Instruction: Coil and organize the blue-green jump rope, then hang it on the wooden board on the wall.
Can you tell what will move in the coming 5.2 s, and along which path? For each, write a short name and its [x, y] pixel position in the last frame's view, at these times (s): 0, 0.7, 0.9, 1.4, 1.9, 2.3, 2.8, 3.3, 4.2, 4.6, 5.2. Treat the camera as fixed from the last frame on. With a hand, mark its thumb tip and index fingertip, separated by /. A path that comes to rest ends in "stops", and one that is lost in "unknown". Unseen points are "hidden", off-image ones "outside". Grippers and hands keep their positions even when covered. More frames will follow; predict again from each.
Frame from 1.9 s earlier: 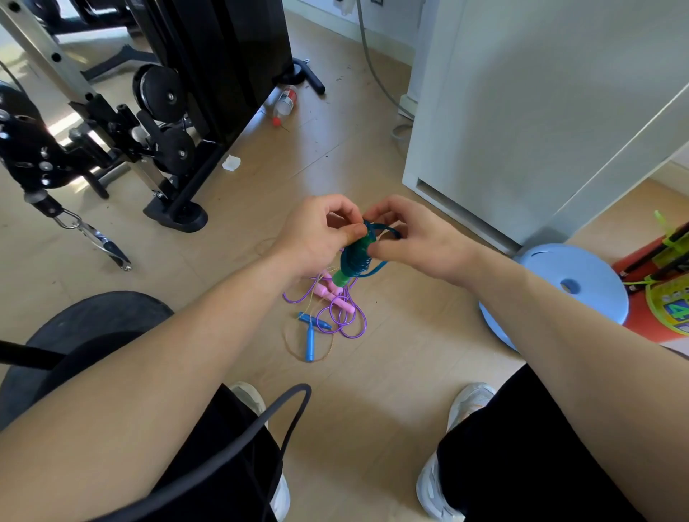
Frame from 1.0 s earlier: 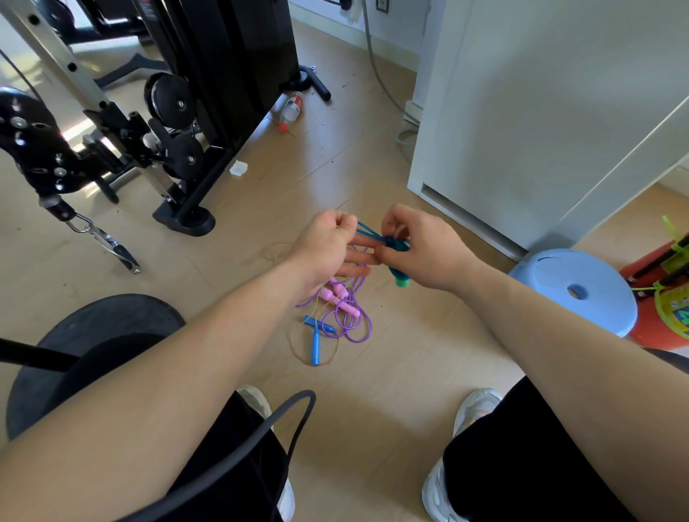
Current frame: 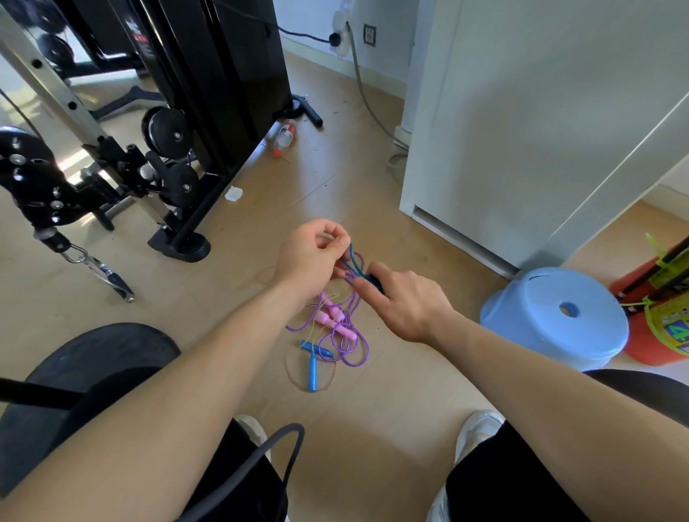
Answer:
blue-green jump rope: [370, 283] [378, 293] [375, 291] [370, 273] [364, 196] outside outside outside outside outside outside
left hand: [340, 238]/[346, 243] [330, 250]/[335, 240] [351, 243]/[356, 245] [365, 232]/[369, 230] [351, 163]/[348, 163] outside unknown
right hand: [356, 278]/[376, 291] [365, 295]/[376, 300] [359, 293]/[373, 293] [371, 233]/[374, 235] [371, 165]/[373, 161] outside unknown

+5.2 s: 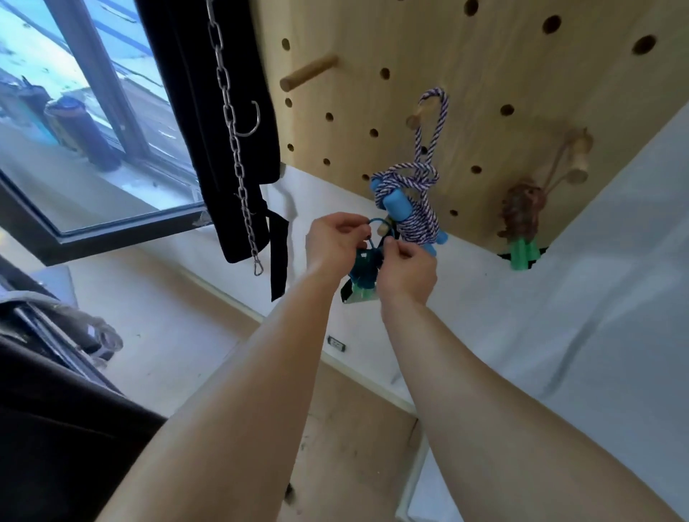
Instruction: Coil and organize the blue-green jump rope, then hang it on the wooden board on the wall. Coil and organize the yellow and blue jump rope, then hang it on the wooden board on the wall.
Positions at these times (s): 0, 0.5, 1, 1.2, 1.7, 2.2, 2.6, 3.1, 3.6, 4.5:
blue-green jump rope: [366, 268] [375, 251] [391, 255] [391, 255] [391, 255] [391, 255] [391, 255] hidden hidden hidden
left hand: [365, 231]/[368, 226] [386, 208]/[386, 202] [341, 275]/[336, 269] [332, 315]/[318, 297] unknown
right hand: [394, 237]/[387, 242] [406, 219]/[399, 229] [402, 282]/[402, 281] [409, 327]/[411, 306] unknown

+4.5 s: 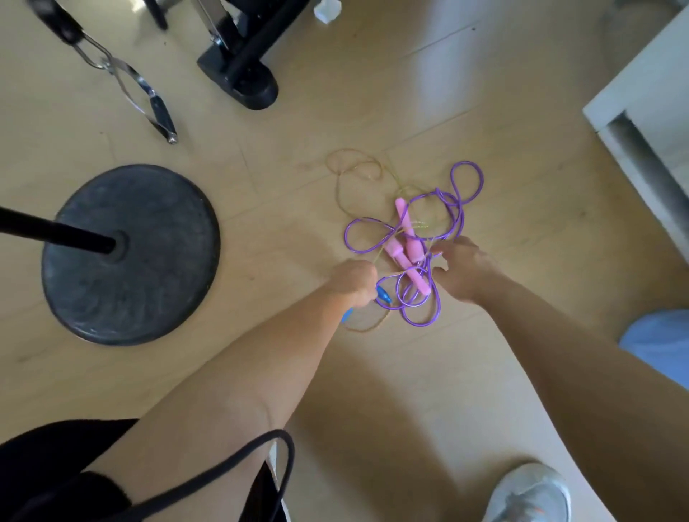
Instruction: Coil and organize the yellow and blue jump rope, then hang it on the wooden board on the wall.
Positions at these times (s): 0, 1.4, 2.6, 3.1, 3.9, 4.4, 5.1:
yellow jump rope with blue handles: [371, 296] hidden outside [580, 487] [535, 378] [326, 248] outside
left hand: [368, 287]/[369, 285] [657, 308]/[651, 314] [528, 304]/[533, 329] [532, 265]/[530, 283] [640, 207]/[628, 258] [286, 73]/[294, 126] [610, 283]/[582, 253]

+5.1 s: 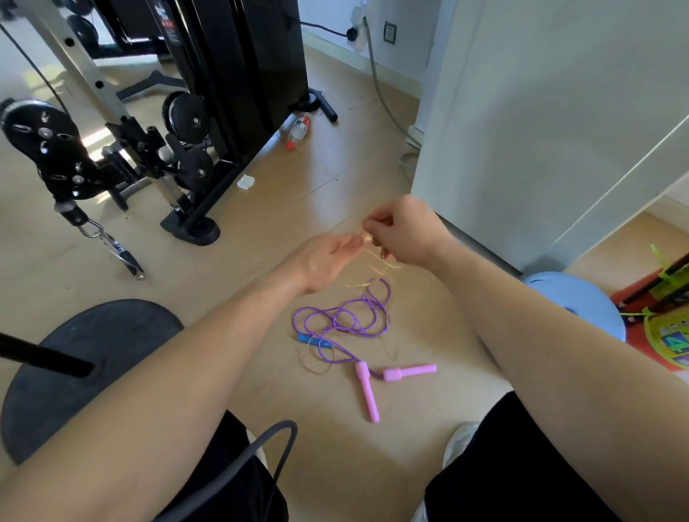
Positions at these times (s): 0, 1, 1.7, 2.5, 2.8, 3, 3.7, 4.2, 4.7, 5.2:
yellow jump rope with blue handles: [357, 274] [334, 210] [316, 203] [361, 252] [344, 236] [317, 222] [329, 306] [329, 308] [318, 307] [340, 316]
left hand: [363, 237]/[370, 241] [342, 148]/[343, 185] [291, 198]/[304, 194] [367, 229]/[357, 246] [364, 191]/[354, 217] [326, 170]/[324, 193] [355, 272]/[354, 275] [353, 288]/[358, 295] [348, 276]/[357, 283] [361, 272]/[372, 269]
right hand: [376, 225]/[375, 241] [340, 265]/[356, 262] [371, 188]/[365, 204] [410, 142]/[395, 164] [354, 306]/[342, 288] [345, 297]/[341, 312] [380, 242]/[386, 260] [425, 235]/[423, 252] [365, 272]/[342, 262] [360, 272]/[378, 277]

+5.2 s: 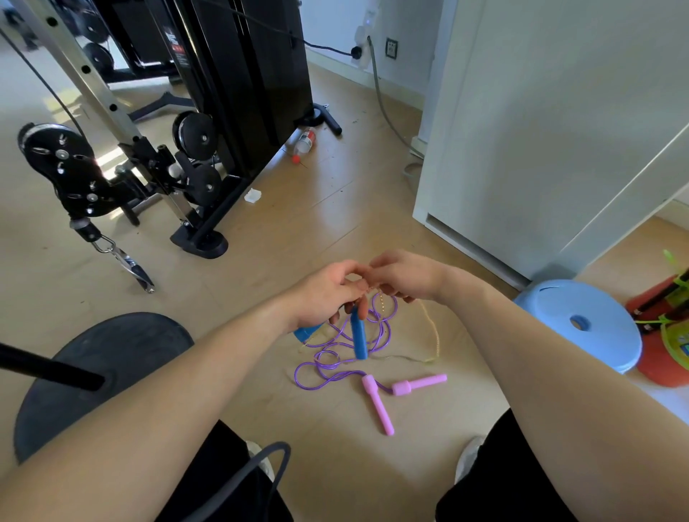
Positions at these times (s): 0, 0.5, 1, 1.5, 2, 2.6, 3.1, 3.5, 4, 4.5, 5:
yellow jump rope with blue handles: [344, 327] [320, 330] [313, 330] [319, 328] [326, 337] [335, 283] [339, 287] [346, 276] [359, 290] [367, 297] [359, 295]
left hand: [365, 283]/[375, 280] [359, 297]/[369, 315] [351, 299]/[354, 316] [352, 298]/[364, 306] [361, 308]/[365, 319] [332, 247]/[345, 243] [340, 244]/[346, 236] [351, 253]/[348, 246] [349, 264]/[357, 239] [360, 277]/[371, 250] [352, 267]/[364, 247]
right hand: [363, 283]/[381, 288] [367, 287]/[379, 290] [368, 299]/[383, 305] [358, 289]/[367, 305] [358, 290]/[361, 286] [358, 274]/[363, 293] [349, 283]/[336, 293] [346, 303]/[324, 287] [350, 283]/[359, 271] [337, 313]/[352, 308] [319, 306]/[330, 299]

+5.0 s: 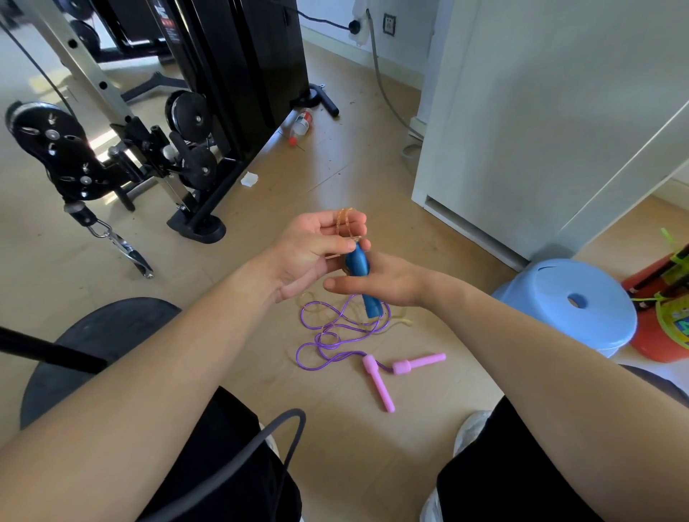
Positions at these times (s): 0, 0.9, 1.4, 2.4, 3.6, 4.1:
yellow jump rope with blue handles: [362, 271] [364, 272] [357, 295] [366, 289] [360, 277] [362, 277]
left hand: [355, 244]/[366, 223] [344, 228]/[355, 229] [355, 253]/[359, 267] [353, 254]/[356, 256] [346, 257]/[357, 248] [374, 266]/[365, 251]
right hand: [322, 283]/[333, 276] [366, 272]/[368, 281] [358, 270]/[357, 265] [367, 257]/[370, 258] [359, 259]/[366, 258] [365, 251]/[373, 252]

